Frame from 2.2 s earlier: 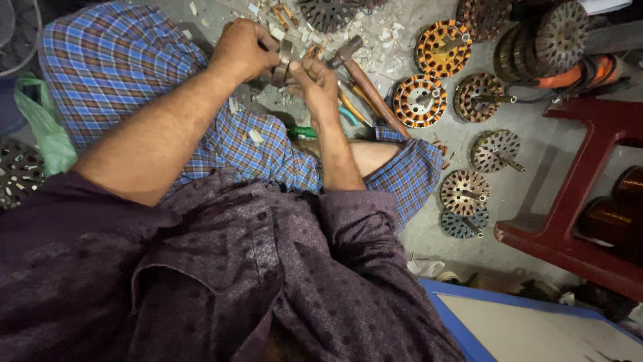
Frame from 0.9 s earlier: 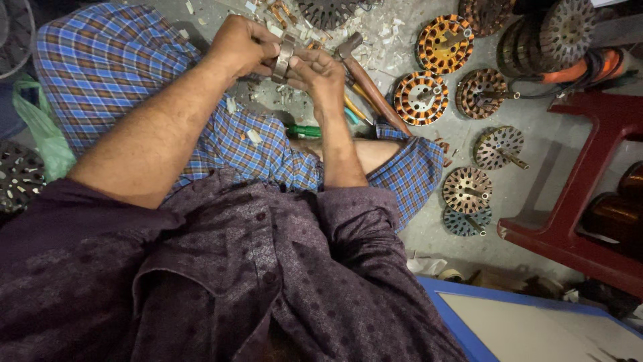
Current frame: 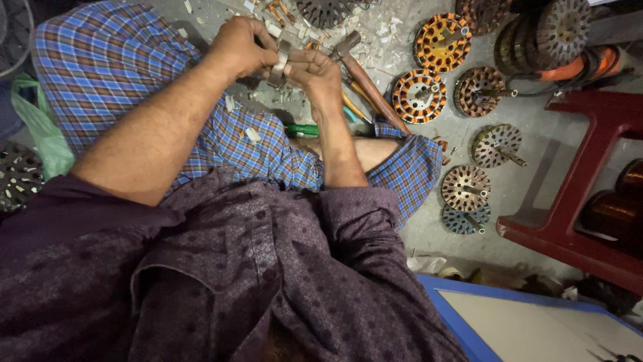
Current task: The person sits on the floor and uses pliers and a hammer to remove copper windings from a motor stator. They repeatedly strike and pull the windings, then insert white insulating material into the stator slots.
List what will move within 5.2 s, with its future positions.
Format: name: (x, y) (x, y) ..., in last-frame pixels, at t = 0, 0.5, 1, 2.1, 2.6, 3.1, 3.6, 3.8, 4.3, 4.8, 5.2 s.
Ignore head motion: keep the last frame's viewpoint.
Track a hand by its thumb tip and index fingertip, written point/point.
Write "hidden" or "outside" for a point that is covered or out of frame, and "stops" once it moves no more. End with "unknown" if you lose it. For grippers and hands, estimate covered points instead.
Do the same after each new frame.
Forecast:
grey slotted metal stator ring: (280, 62) (274, 59) (278, 54) (282, 55) (281, 55) (282, 52) (280, 54) (278, 56) (274, 45) (277, 49) (277, 51)
left hand: (275, 58)/(270, 51) (263, 38)/(263, 39) (271, 43)/(270, 43) (275, 48)/(274, 43) (264, 38)/(262, 29) (278, 47)/(280, 35) (273, 53)/(268, 44) (273, 55)/(263, 48) (262, 34)/(264, 26) (272, 42)/(274, 37) (271, 43)/(271, 40)
right hand: (288, 68)/(292, 57) (287, 63)/(287, 47) (292, 57)/(291, 52) (290, 60)/(291, 52) (281, 66)/(294, 47) (293, 57)/(294, 47) (291, 59)/(293, 53) (288, 59)/(289, 55) (277, 67)/(291, 38) (288, 54)/(286, 50) (288, 52)/(288, 49)

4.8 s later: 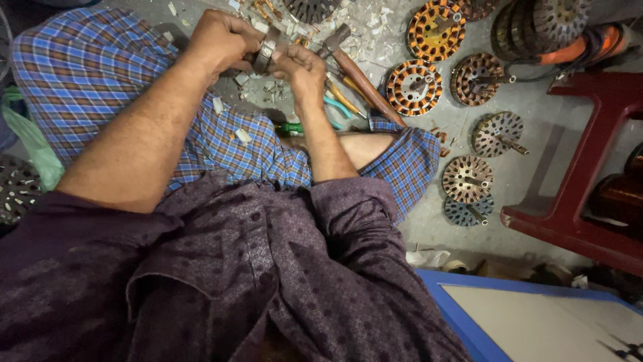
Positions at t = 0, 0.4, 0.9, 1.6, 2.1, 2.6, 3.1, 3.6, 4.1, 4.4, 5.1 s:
grey slotted metal stator ring: (266, 49) (267, 51) (267, 52) (268, 49) (267, 51) (263, 49) (264, 49) (261, 44) (261, 40) (260, 41) (294, 10)
left hand: (260, 42)/(262, 37) (260, 44)/(259, 40) (258, 47)/(256, 42) (258, 48)/(259, 38) (259, 46)/(254, 45) (256, 42)/(248, 43) (259, 45)/(250, 44) (256, 50)/(245, 45) (258, 44)/(251, 42) (255, 43)/(246, 46) (269, 17)/(270, 3)
right hand: (278, 53)/(276, 49) (278, 51)/(278, 49) (276, 54)/(277, 50) (277, 47)/(277, 43) (278, 46)/(276, 48) (261, 70)/(274, 43) (270, 60)/(273, 47) (262, 64)/(271, 41) (265, 59)/(273, 38) (274, 54)/(281, 35) (321, 35)/(324, 13)

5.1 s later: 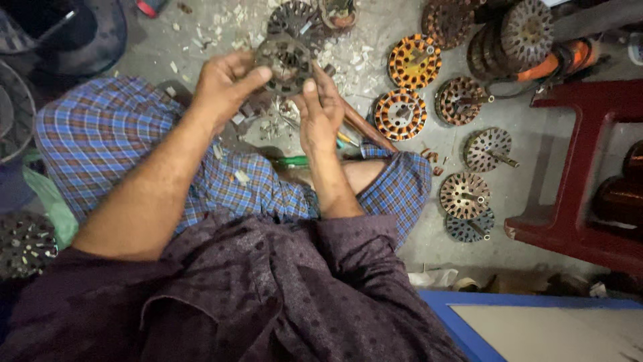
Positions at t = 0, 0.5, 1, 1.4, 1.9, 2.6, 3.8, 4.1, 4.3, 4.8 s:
grey slotted metal stator ring: (284, 65) (280, 60) (284, 53) (282, 55) (280, 61) (296, 82) (186, 39) (193, 31) (213, 16) (210, 23)
wooden-handled hammer: (356, 120) (356, 120) (356, 120) (356, 120) (356, 120) (356, 120) (356, 120) (327, 99) (319, 95) (293, 83)
left hand: (263, 74)/(263, 62) (264, 71)/(262, 46) (263, 67)/(265, 29) (260, 69)/(264, 31) (260, 69)/(258, 42) (278, 102)/(281, 55) (220, 49)/(162, 22) (223, 43)/(172, 16) (236, 40)/(190, 8) (225, 49)/(188, 15)
right hand: (309, 84)/(311, 65) (293, 85)/(309, 60) (297, 83)/(309, 62) (294, 87)/(311, 64) (293, 88)/(307, 63) (304, 87)/(318, 72) (326, 96)/(337, 85) (326, 101)/(330, 90) (320, 97)/(324, 85) (306, 86)/(312, 74)

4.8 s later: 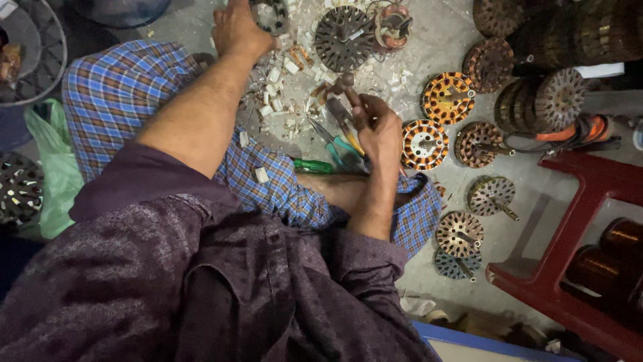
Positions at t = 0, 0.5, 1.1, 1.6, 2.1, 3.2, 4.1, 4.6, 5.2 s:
wooden-handled hammer: (362, 114) (311, 72) (270, 21) (238, 14) (254, 42) (267, 27) (382, 118) (384, 123) (388, 131)
bunch of copper winding scraps: (320, 92) (320, 92) (320, 92) (320, 92) (320, 92) (320, 92) (320, 92) (345, 117) (335, 112)
left hand: (276, 45)/(248, 1) (276, 44)/outside (276, 40)/outside (272, 42)/outside (272, 42)/outside (276, 39)/outside (305, 62)/(289, 51) unknown
right hand: (356, 109)/(364, 97) (311, 90)/(321, 56) (284, 38)/outside (269, 43)/outside (282, 66)/(272, 27) (279, 47)/(287, 8) (375, 113)/(378, 96) (343, 112)/(349, 108) (322, 123)/(329, 102)

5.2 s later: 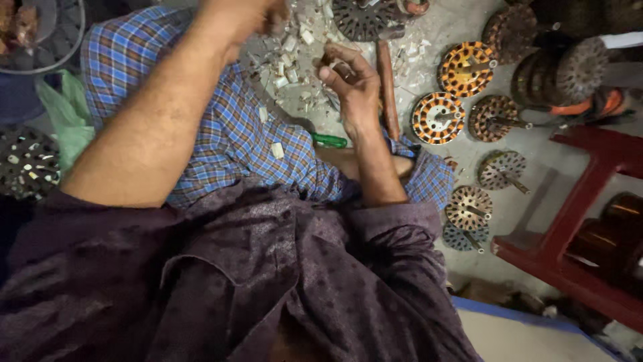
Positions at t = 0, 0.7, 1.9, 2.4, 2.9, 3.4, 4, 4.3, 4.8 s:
bunch of copper winding scraps: (336, 64) (339, 55) outside outside outside outside outside outside outside
left hand: outside/(285, 6) (344, 43)/(340, 44) outside outside outside outside outside outside outside
right hand: (321, 74)/(329, 51) (348, 66)/(349, 67) outside outside outside outside outside outside outside

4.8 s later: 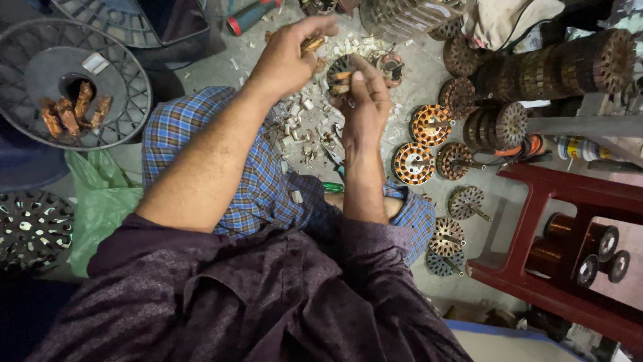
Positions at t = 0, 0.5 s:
bunch of copper winding scraps: (311, 44) (298, 29)
left hand: (313, 57)/(336, 16) (304, 34)/outside

